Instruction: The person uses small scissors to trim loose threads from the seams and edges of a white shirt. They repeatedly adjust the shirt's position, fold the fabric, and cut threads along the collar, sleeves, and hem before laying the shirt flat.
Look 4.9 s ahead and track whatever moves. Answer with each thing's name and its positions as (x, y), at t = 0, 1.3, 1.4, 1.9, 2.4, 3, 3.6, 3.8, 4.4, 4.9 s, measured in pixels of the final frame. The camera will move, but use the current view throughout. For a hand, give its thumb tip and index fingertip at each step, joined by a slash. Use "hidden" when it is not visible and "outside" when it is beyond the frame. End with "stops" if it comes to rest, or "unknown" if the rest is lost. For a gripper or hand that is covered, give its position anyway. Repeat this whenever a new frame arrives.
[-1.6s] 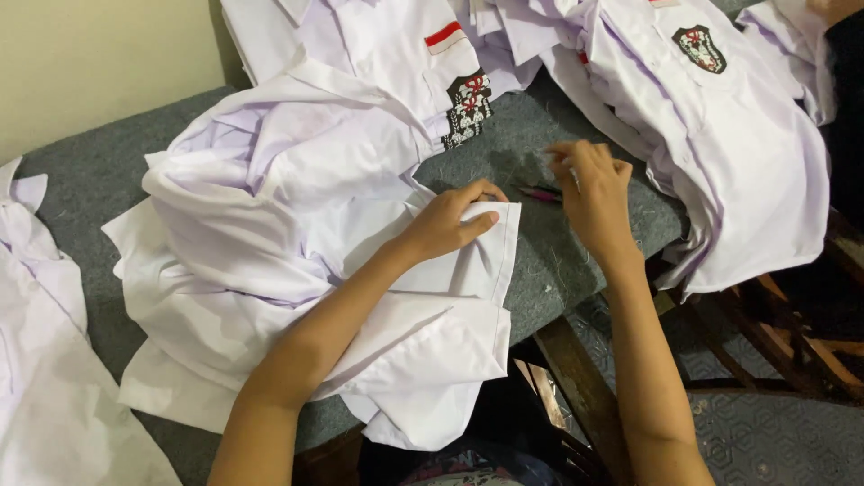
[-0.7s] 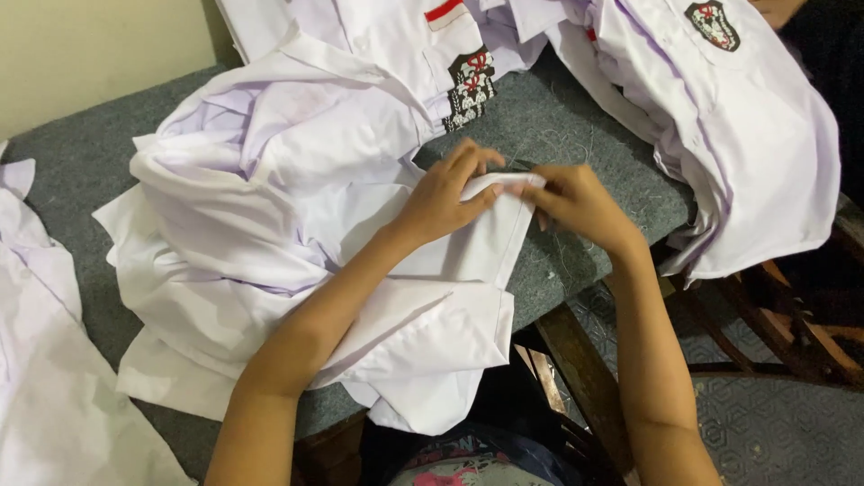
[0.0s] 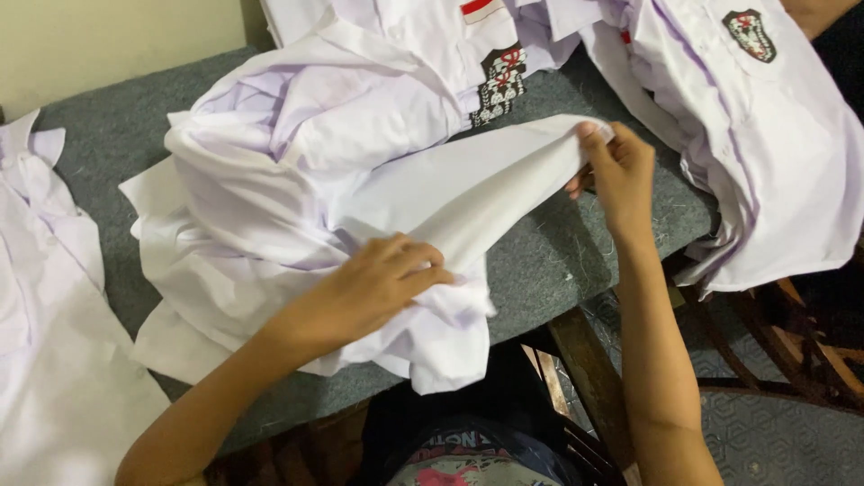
left hand: (412, 298)/(446, 281) (471, 386)/(477, 323) (464, 377)/(476, 318) (438, 353)/(443, 300) (345, 343)/(356, 324) (288, 335)/(216, 287) (108, 299)/(120, 320) (81, 260)/(90, 290) (125, 336)/(113, 328) (284, 333)/(286, 298)
right hand: (585, 123)/(579, 143) (524, 285)/(508, 264) (518, 276)/(512, 270) (537, 249)/(534, 250) (503, 253)/(486, 239) (451, 231)/(456, 222) (501, 162)/(507, 157) (478, 190)/(485, 168) (447, 236)/(440, 227) (401, 295)/(380, 282)

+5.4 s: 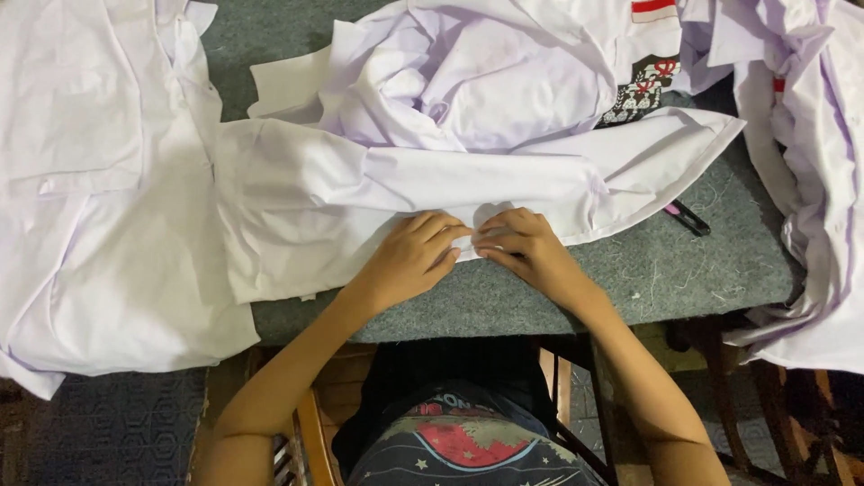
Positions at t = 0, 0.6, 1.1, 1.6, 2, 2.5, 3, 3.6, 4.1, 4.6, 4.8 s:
small black and pink scissors: (686, 217) (686, 217) (687, 217) (689, 216) (698, 219) (518, 242) (521, 250) stops
left hand: (457, 252)/(467, 236) (475, 256)/(478, 238) (542, 259)/(561, 236) (489, 241)/(491, 240) (459, 250)/(468, 241) (465, 248)/(460, 239) (484, 248)/(470, 238) (475, 241)/(468, 242) (479, 238)/(471, 229) (481, 247)/(477, 234) (481, 247)/(474, 230)
right hand: (478, 256)/(469, 243) (499, 243)/(493, 236) (653, 221)/(652, 217) (682, 224)/(702, 209) (690, 229)/(713, 212) (513, 253)/(510, 228) (515, 264)/(519, 243) (514, 260)/(518, 241) (515, 255)/(515, 241) (505, 260)/(506, 246) (501, 256)/(506, 245)

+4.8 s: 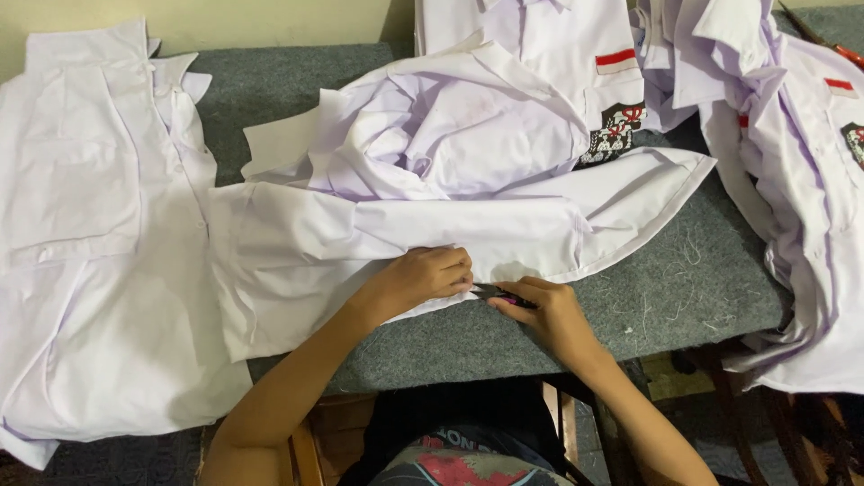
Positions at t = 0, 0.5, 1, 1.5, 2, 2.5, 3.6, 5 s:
white shirt: (429, 198) (430, 198) (428, 199) (429, 198) (433, 200) (435, 200) (448, 215) (431, 229)
small black and pink scissors: (502, 294) (501, 296) (498, 297) (495, 297) (640, 257) hidden (656, 297) (656, 297)
left hand: (470, 290)/(462, 274) (472, 291)/(459, 277) (469, 290)/(456, 276) (471, 285)/(456, 273) (505, 308)/(491, 303) (541, 313)/(548, 311) (481, 362)/(497, 352) (312, 334)/(349, 307)
right hand: (489, 301)/(493, 288) (487, 302)/(491, 293) (483, 301)/(487, 291) (485, 303)/(487, 294) (595, 249)/(606, 241) (664, 247)/(694, 242) (610, 233)/(611, 219) (373, 325)/(381, 324)

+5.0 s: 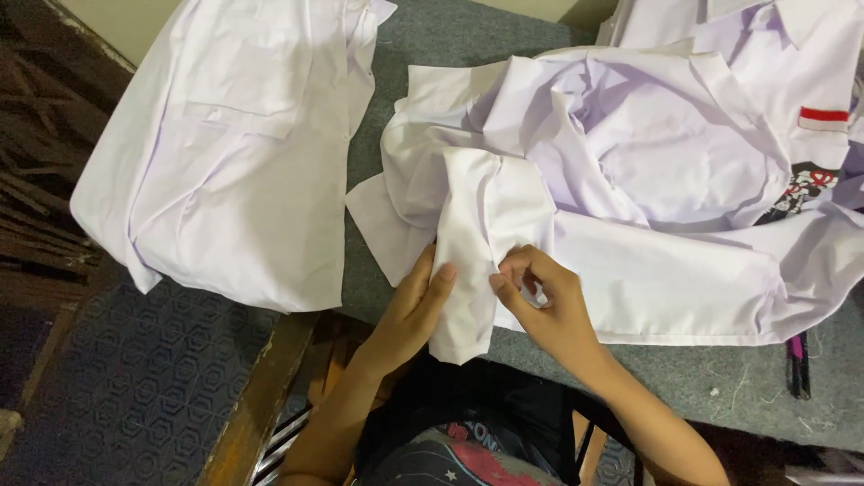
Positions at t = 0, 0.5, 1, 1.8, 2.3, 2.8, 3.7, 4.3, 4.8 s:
white shirt: (594, 209) (597, 208) (597, 209) (598, 205) (599, 203) (600, 204) (611, 204) stops
left hand: (454, 260)/(481, 253) (467, 269)/(490, 262) (447, 263)/(470, 264) (449, 234)/(460, 202) (457, 238)/(476, 218) (462, 236)/(474, 211) (522, 274)/(519, 224) (526, 290)/(516, 237) (556, 335)/(550, 244)
right hand: (490, 279)/(497, 281) (495, 293)/(488, 289) (529, 304)/(526, 302) (541, 328)/(537, 314) (517, 344)/(516, 339) (517, 332)/(525, 334) (528, 331)/(532, 319) (565, 330)/(555, 322) (563, 324)/(553, 321)

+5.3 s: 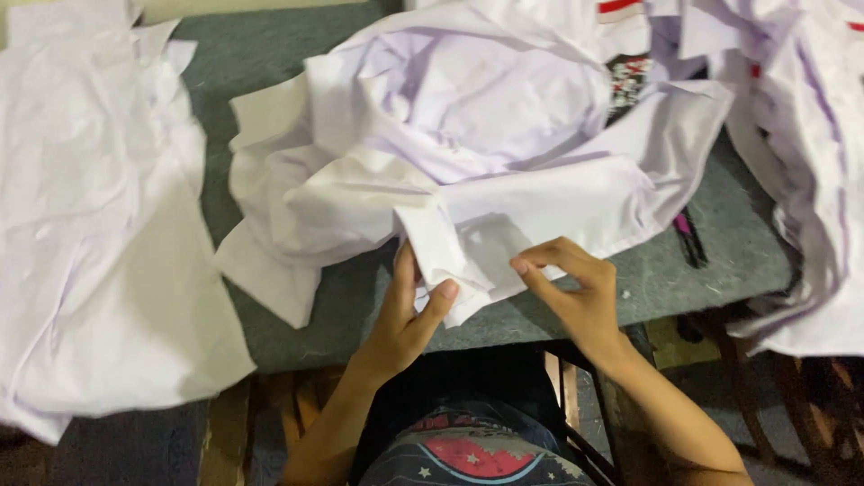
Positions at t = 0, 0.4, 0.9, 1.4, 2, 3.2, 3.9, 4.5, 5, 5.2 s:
white shirt: (452, 175) (466, 163) (464, 175) (444, 179) (435, 134) (437, 121) (462, 122) (460, 126) stops
small black and pink scissors: (689, 236) (690, 227) (693, 233) (680, 211) (518, 160) (521, 222) (523, 246) (523, 249) (512, 257) (528, 248)
left hand: (454, 287)/(423, 220) (473, 270)/(435, 214) (461, 274)/(427, 206) (429, 301)/(430, 258) (396, 216)/(381, 188) (413, 212)/(389, 218) (430, 222)/(416, 231) (411, 211)/(423, 228) (427, 216)/(421, 232) (428, 219)/(429, 228)
right hand: (515, 265)/(515, 265) (672, 220)/(695, 209) (686, 240)/(699, 232) (682, 220)/(680, 206) (468, 174)/(474, 190) (496, 230)/(465, 212) (462, 251)/(466, 237) (470, 278)/(479, 250) (482, 242)/(471, 230) (482, 239)/(481, 234)

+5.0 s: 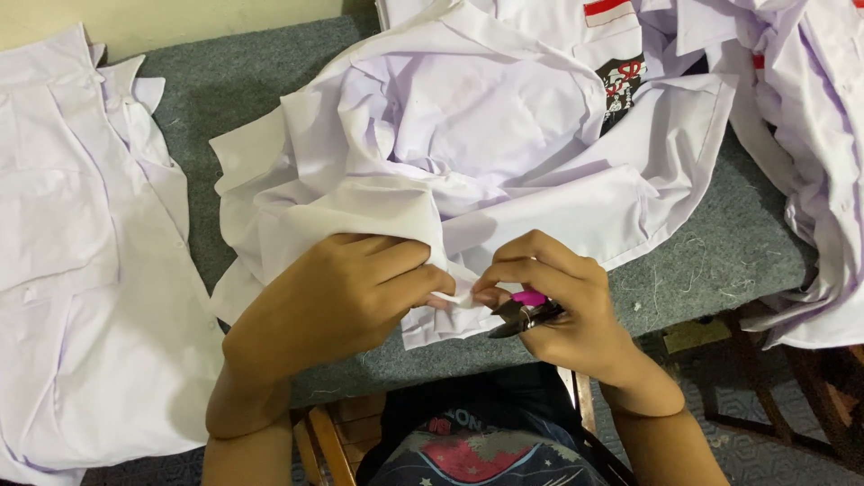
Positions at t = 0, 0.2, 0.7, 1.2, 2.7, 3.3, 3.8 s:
small black and pink scissors: (527, 312) (543, 302) (529, 302) (532, 283) (505, 291) stops
left hand: (431, 275)/(426, 291) (433, 277)/(435, 285) (443, 283)/(409, 290) (469, 321)/(450, 276) (454, 291)/(450, 280) (462, 305)/(454, 294) (459, 304)/(459, 292)
right hand: (492, 291)/(479, 283) (492, 289)/(491, 287) (470, 305)/(476, 294) (481, 286)/(485, 280) (507, 318)/(483, 271) (502, 324)/(487, 281) (498, 315)/(496, 279)

